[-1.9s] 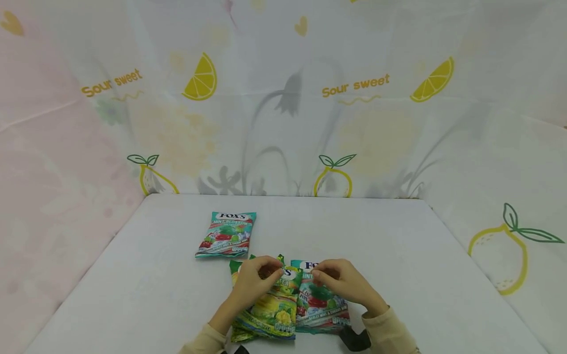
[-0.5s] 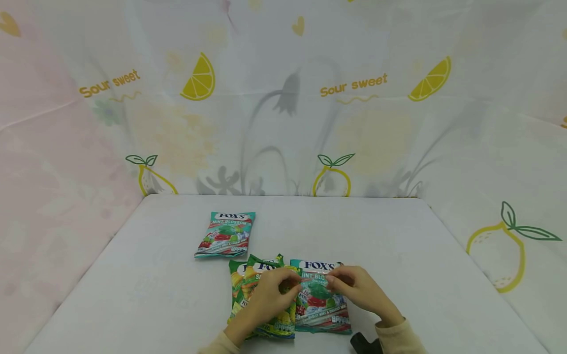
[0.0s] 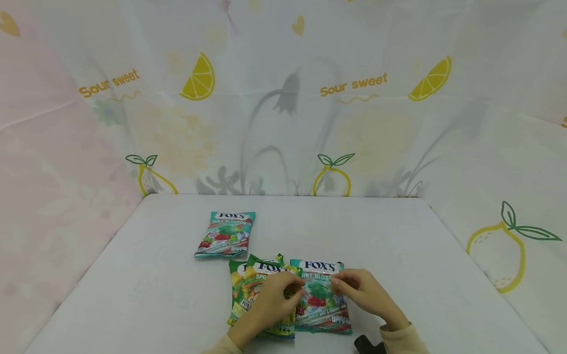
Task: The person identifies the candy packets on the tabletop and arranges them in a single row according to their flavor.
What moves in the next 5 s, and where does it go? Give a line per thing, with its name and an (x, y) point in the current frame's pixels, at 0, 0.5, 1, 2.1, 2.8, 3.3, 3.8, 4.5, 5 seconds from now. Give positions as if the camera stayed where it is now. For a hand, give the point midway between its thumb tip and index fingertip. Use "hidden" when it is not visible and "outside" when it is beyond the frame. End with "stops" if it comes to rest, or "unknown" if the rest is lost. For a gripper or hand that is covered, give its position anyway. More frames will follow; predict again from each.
teal Fox's Mint Blossom candy packet: (320, 296) (320, 296) (320, 296) (320, 296) (321, 296) (324, 296) (333, 299) (339, 302) (343, 303)
left hand: (301, 290) (301, 293) (302, 296) (303, 297) (305, 297) (306, 298) (307, 303) (311, 313) (318, 314)
right hand: (327, 285) (334, 291) (334, 297) (339, 309) (338, 313) (343, 311) (353, 314) (360, 317) (366, 319)

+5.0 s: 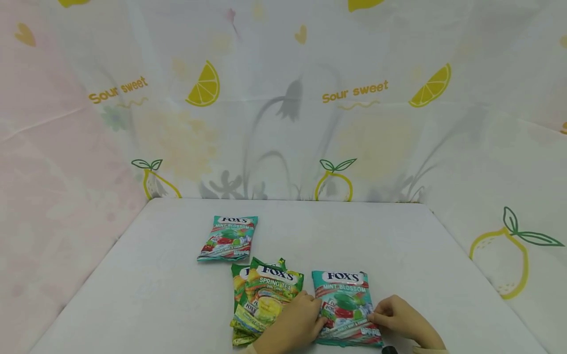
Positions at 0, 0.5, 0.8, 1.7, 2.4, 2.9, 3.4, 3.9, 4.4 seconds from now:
teal Fox's Mint Blossom candy packet: (345, 308) (347, 308) (347, 309) (346, 309) (345, 299) (342, 282) (336, 267) (327, 252) (317, 240)
left hand: (320, 319) (323, 313) (322, 316) (320, 317) (320, 304) (313, 287) (306, 272) (298, 256) (289, 246)
right hand: (368, 325) (370, 326) (369, 326) (370, 326) (370, 317) (365, 299) (357, 284) (346, 267) (336, 256)

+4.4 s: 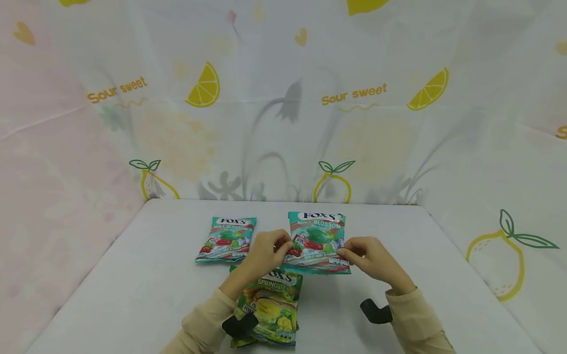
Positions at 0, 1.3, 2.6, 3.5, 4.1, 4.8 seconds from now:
teal Fox's Mint Blossom candy packet: (316, 242) (295, 227) (277, 231) (273, 242) stops
left hand: (288, 247) (269, 231) (251, 233) (248, 243) stops
right hand: (336, 258) (310, 239) (288, 241) (284, 253) stops

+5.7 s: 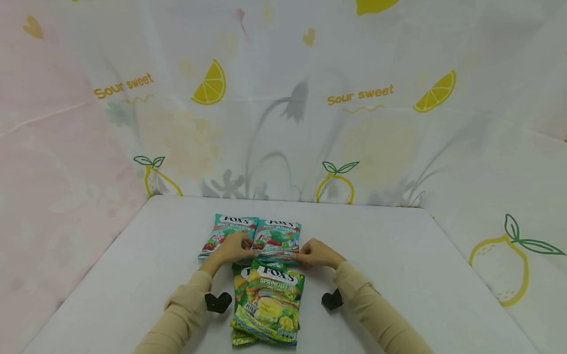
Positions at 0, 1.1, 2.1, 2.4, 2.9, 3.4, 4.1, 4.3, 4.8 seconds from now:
left hand: (251, 250) (251, 252) (251, 256) (250, 256) (244, 254) (243, 261) (241, 269) (241, 273) (240, 280)
right hand: (294, 264) (293, 264) (295, 264) (296, 264) (298, 266) (300, 262) (307, 271) (307, 275) (305, 283)

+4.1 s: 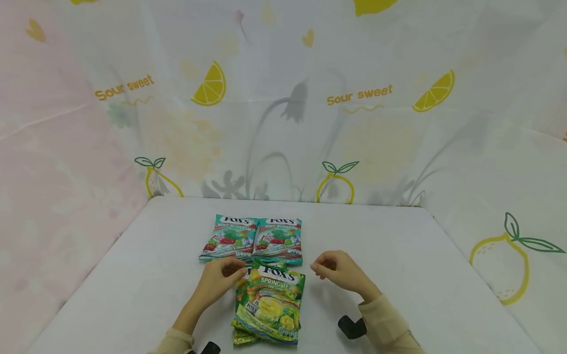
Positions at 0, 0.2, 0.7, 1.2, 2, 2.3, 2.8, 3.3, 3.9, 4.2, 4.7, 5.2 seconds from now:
left hand: (242, 269) (242, 273) (240, 280) (239, 285) (239, 292) (242, 293) (244, 299) (244, 307) (241, 313) (242, 313) (246, 309) (248, 306)
right hand: (307, 270) (307, 274) (305, 283) (301, 291) (296, 305) (295, 310) (293, 315) (293, 323) (292, 328) (292, 328) (294, 326) (294, 324)

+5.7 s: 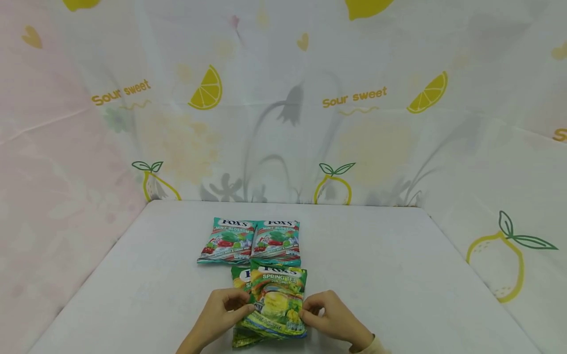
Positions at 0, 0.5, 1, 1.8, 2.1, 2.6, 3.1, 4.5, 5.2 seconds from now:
green-yellow Fox's Spring Tea candy packet: (276, 299) (280, 296) (285, 291) (294, 280) (297, 276) (301, 266) (307, 256) (318, 239) (318, 235)
left hand: (249, 305) (255, 303) (259, 299) (269, 286) (272, 282) (277, 272) (282, 262) (295, 243) (298, 239)
right hand: (295, 319) (300, 312) (305, 304) (314, 292) (317, 288) (322, 279) (326, 268) (336, 251) (335, 246)

